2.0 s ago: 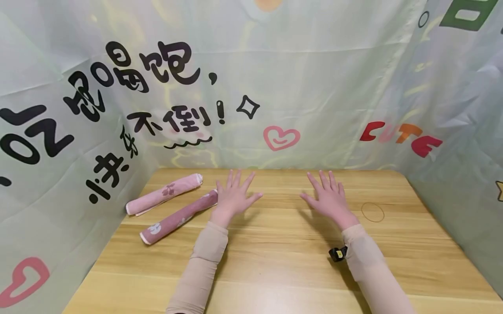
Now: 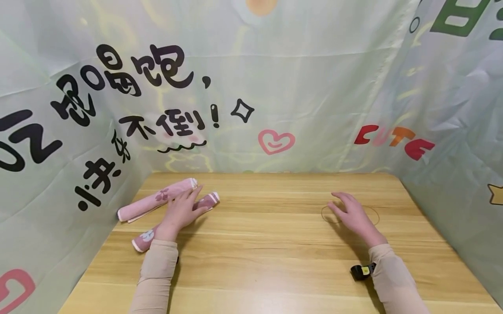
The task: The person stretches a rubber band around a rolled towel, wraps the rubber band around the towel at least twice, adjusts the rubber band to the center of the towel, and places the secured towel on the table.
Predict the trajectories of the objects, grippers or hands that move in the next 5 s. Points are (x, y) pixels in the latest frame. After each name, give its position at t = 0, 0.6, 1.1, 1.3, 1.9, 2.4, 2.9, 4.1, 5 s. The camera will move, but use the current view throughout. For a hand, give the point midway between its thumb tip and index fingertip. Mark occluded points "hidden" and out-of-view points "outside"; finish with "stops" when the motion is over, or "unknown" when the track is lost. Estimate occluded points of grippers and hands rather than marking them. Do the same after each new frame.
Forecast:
dark pink rolled towel: (175, 223) (176, 223) (177, 223) (178, 224) (180, 226) (179, 227) (179, 225) (191, 211) (208, 206)
thin brown rubber band: (331, 215) (331, 215) (331, 214) (330, 214) (332, 223) (332, 222) (332, 222) (333, 211) (326, 198)
left hand: (207, 197) (205, 204) (206, 209) (206, 211) (209, 214) (208, 217) (207, 211) (213, 195) (228, 189)
right hand: (336, 199) (340, 207) (339, 213) (339, 217) (343, 219) (344, 216) (343, 211) (341, 202) (341, 192)

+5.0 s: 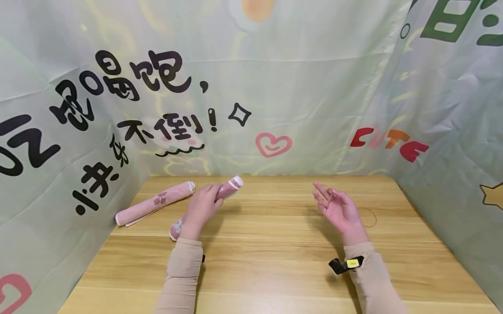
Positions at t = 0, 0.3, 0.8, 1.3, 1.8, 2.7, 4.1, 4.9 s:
dark pink rolled towel: (206, 208) (210, 207) (212, 208) (214, 209) (224, 211) (238, 214) (247, 217) (249, 217)
thin brown rubber band: (323, 200) (322, 199) (319, 202) (317, 202) (316, 203) (296, 207) (286, 207) (278, 207)
left hand: (226, 192) (230, 192) (232, 193) (235, 194) (246, 197) (262, 203) (272, 208) (275, 208)
right hand: (338, 193) (338, 193) (325, 198) (326, 194) (325, 191) (304, 195) (287, 199) (279, 206)

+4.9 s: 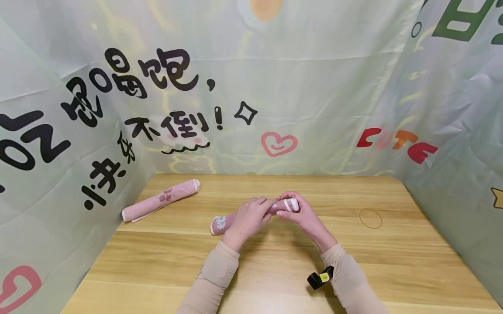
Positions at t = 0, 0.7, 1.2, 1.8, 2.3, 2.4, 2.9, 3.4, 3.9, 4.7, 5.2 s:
dark pink rolled towel: (254, 215) (253, 215) (256, 215) (250, 217) (245, 212) (244, 212) (245, 208) (247, 207) (250, 208) (252, 210) (249, 213)
thin brown rubber band: (283, 207) (280, 206) (278, 209) (275, 212) (267, 213) (265, 212) (267, 208) (270, 201) (273, 194) (272, 192) (277, 192)
left hand: (280, 208) (281, 202) (282, 201) (278, 199) (267, 189) (266, 188) (262, 186) (262, 186) (267, 189) (271, 190) (276, 195)
right hand: (284, 206) (285, 205) (284, 204) (279, 209) (270, 224) (270, 224) (286, 212) (290, 198) (298, 194) (286, 198) (287, 194)

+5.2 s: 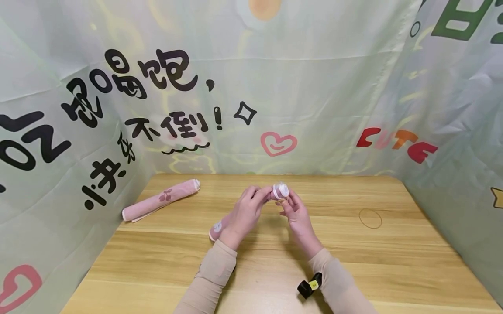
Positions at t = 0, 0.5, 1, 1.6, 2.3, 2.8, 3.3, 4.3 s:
dark pink rolled towel: (248, 213) (247, 211) (248, 209) (250, 212) (257, 207) (270, 200) (266, 200) (244, 197)
thin brown rubber band: (277, 192) (277, 199) (275, 204) (275, 204) (272, 195) (279, 185) (267, 182) (233, 186)
left hand: (275, 195) (278, 203) (274, 202) (274, 202) (273, 195) (279, 184) (266, 180) (232, 181)
right hand: (287, 194) (282, 199) (279, 205) (283, 207) (285, 201) (288, 200) (279, 203) (263, 212)

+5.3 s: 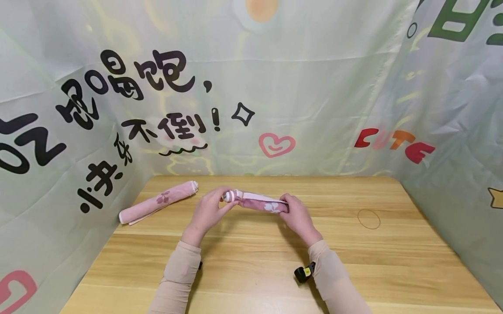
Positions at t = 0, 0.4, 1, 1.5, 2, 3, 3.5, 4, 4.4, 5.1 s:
dark pink rolled towel: (256, 202) (259, 204) (258, 206) (256, 205) (253, 205) (251, 203) (250, 204) (260, 208) (264, 209) (266, 206)
thin brown rubber band: (241, 198) (244, 200) (243, 203) (240, 202) (238, 199) (234, 199) (235, 201) (239, 202) (242, 202) (250, 204)
right hand: (284, 209) (287, 210) (286, 211) (283, 212) (281, 214) (283, 209) (275, 208) (246, 206) (243, 208) (258, 207)

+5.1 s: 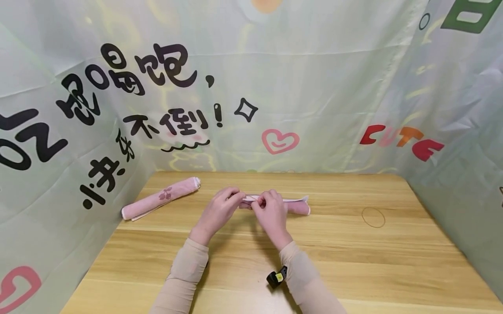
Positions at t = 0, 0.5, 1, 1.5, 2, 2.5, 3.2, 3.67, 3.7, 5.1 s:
thin brown rubber band: (253, 201) (257, 199) (253, 200) (254, 202) (255, 203) (254, 203) (251, 204) (250, 202) (250, 202) (266, 206)
left hand: (247, 199) (246, 198) (244, 197) (246, 198) (249, 201) (248, 200) (246, 203) (249, 204) (249, 204) (258, 206)
right hand: (261, 205) (267, 204) (259, 202) (260, 203) (263, 204) (265, 204) (258, 204) (255, 203) (255, 203) (276, 204)

